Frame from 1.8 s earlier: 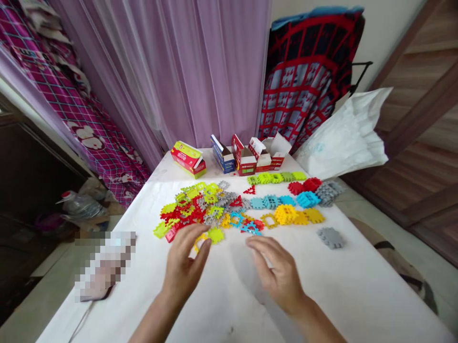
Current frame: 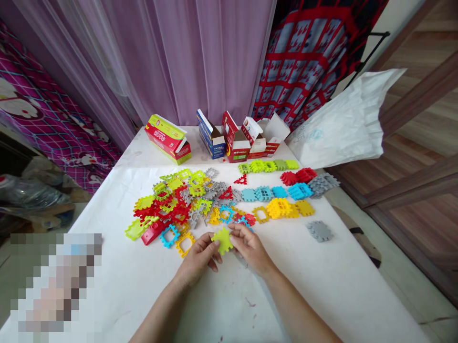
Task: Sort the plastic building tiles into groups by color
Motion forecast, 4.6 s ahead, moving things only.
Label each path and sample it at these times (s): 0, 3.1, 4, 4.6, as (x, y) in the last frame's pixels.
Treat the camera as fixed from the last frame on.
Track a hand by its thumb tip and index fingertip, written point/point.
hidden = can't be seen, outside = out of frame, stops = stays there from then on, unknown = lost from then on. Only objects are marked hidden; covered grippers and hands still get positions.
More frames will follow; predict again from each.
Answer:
left hand: (222, 244)/(221, 244) (243, 247)/(245, 250) (198, 203)/(199, 195) (195, 198)/(192, 187)
right hand: (230, 240)/(226, 232) (276, 164)/(268, 154) (238, 218)/(230, 214) (240, 217)/(231, 214)

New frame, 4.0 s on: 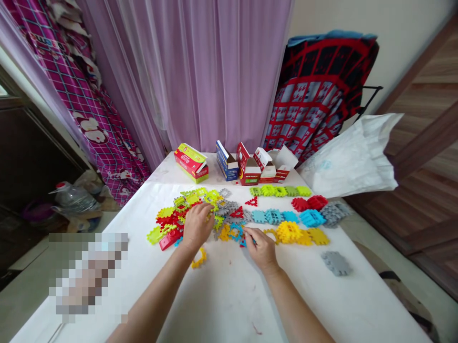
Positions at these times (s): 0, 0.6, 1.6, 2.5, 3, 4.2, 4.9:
lime green window tile: hidden hidden (237, 235) (236, 237) (234, 235) (257, 188) hidden
left hand: (213, 215)/(215, 208) (210, 212)/(209, 201) (230, 240)/(231, 228) (230, 237)/(229, 237) (233, 238)/(227, 237) (222, 231)/(225, 230) (218, 227)/(222, 227)
right hand: (249, 233)/(242, 229) (250, 232)/(242, 229) (246, 232)/(241, 226) (245, 233)/(238, 226) (237, 240)/(236, 230) (261, 194)/(255, 185) (248, 199)/(245, 192)

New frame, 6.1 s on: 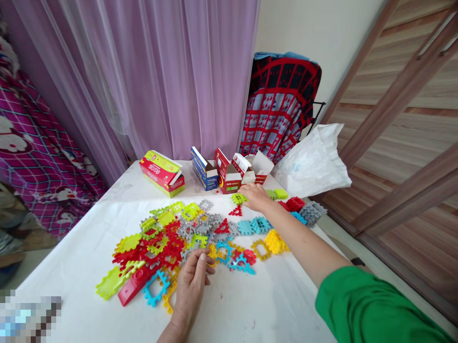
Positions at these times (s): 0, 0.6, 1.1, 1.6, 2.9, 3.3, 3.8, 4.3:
solid lime green square tile: (110, 284) (110, 284) (110, 284) (110, 284) (110, 284) (109, 285) (113, 286) (219, 261)
left hand: (206, 254)/(209, 253) (207, 258)/(210, 255) (209, 258)/(211, 256) (208, 258)/(211, 256) (99, 291)/(99, 272) (113, 293)/(111, 276) (94, 287)/(116, 288) (218, 268)/(210, 266)
right hand: (244, 204)/(238, 196) (242, 204)/(234, 193) (256, 200)/(247, 188) (256, 202)/(246, 188) (228, 266)/(219, 262) (228, 266)/(220, 263) (229, 268)/(219, 264) (223, 276)/(224, 252)

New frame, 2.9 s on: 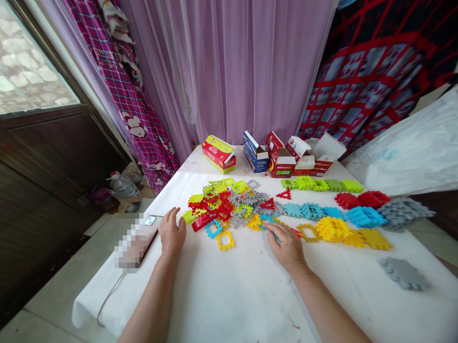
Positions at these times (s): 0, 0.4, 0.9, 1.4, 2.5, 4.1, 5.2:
solid lime green square tile: (188, 217) (187, 218) (191, 214) (262, 222) (281, 220) hidden hidden
left hand: (183, 217)/(182, 208) (189, 222)/(187, 214) (184, 210)/(192, 218) (260, 225)/(253, 226) (248, 222)/(248, 220) (238, 203)/(235, 193) (234, 201)/(236, 196)
right hand: (270, 231)/(262, 226) (270, 231)/(262, 228) (270, 232)/(261, 227) (264, 235)/(267, 217) (279, 228)/(285, 211) (348, 183)/(346, 171) (271, 235)/(261, 234)

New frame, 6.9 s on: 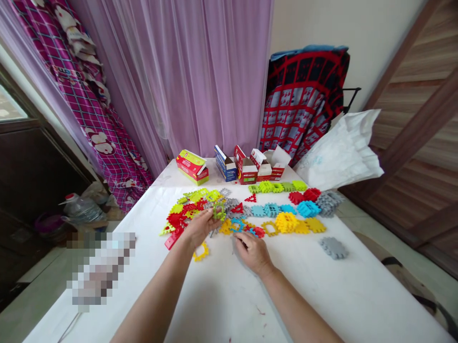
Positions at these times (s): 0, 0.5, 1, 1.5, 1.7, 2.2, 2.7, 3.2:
lime green open frame tile: (218, 212) (229, 226) (234, 234) (238, 230) (232, 230) (235, 241) (255, 189) (254, 188)
left hand: (214, 208)/(219, 212) (223, 224)/(227, 226) (227, 229)/(231, 232) (232, 230)/(229, 233) (227, 225)/(224, 231) (235, 232)/(230, 240) (221, 228)/(221, 223) (219, 231)/(220, 227)
right hand: (239, 239)/(233, 237) (236, 236)/(241, 218) (235, 242)/(237, 223) (233, 241)/(244, 228) (238, 240)/(240, 230) (238, 246)/(231, 234) (257, 198)/(251, 185) (258, 192)/(251, 184)

